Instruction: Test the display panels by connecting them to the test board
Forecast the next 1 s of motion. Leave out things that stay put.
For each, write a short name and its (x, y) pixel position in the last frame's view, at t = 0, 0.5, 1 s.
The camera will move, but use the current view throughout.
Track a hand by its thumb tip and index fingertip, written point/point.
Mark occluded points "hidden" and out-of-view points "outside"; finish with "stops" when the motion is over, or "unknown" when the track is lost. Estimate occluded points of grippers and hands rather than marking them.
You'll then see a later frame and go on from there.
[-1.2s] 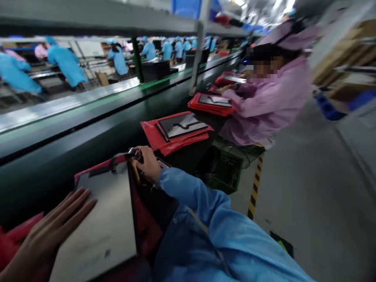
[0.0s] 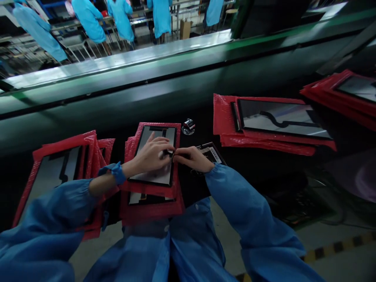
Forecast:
left hand: (167, 155)/(174, 151) (170, 157)/(169, 158) (123, 171)/(117, 178)
right hand: (173, 158)/(173, 162) (170, 159)/(171, 161) (182, 187)/(178, 184)

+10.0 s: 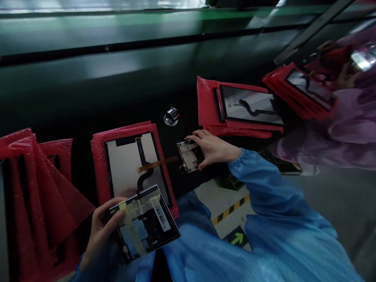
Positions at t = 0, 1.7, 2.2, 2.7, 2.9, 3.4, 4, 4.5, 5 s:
tablet display panel with black flex cable: (136, 172) (136, 172) (136, 172) (136, 172) (136, 172) (136, 172) (141, 176) (159, 231) (118, 177)
test circuit board with orange ribbon cable: (192, 155) hidden outside hidden hidden hidden hidden hidden hidden
test circuit board with yellow tape and barcode: (144, 224) hidden hidden (195, 206) (194, 196) (204, 158) stops

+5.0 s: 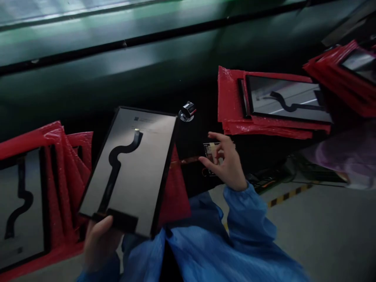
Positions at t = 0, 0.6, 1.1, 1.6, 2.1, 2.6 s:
tablet display panel with black flex cable: (132, 171) (156, 163) (158, 164) (161, 163) (158, 160) (158, 160)
left hand: (108, 211)/(112, 188) (157, 267)/(177, 243) (155, 149)/(149, 148) (176, 186)/(172, 196) (179, 167)/(180, 172) (180, 170)/(181, 175)
right hand: (199, 156)/(206, 136) (192, 162)/(189, 154) (188, 165)/(184, 167) (188, 165)/(188, 167) (185, 164)/(184, 166) (183, 165)/(183, 167)

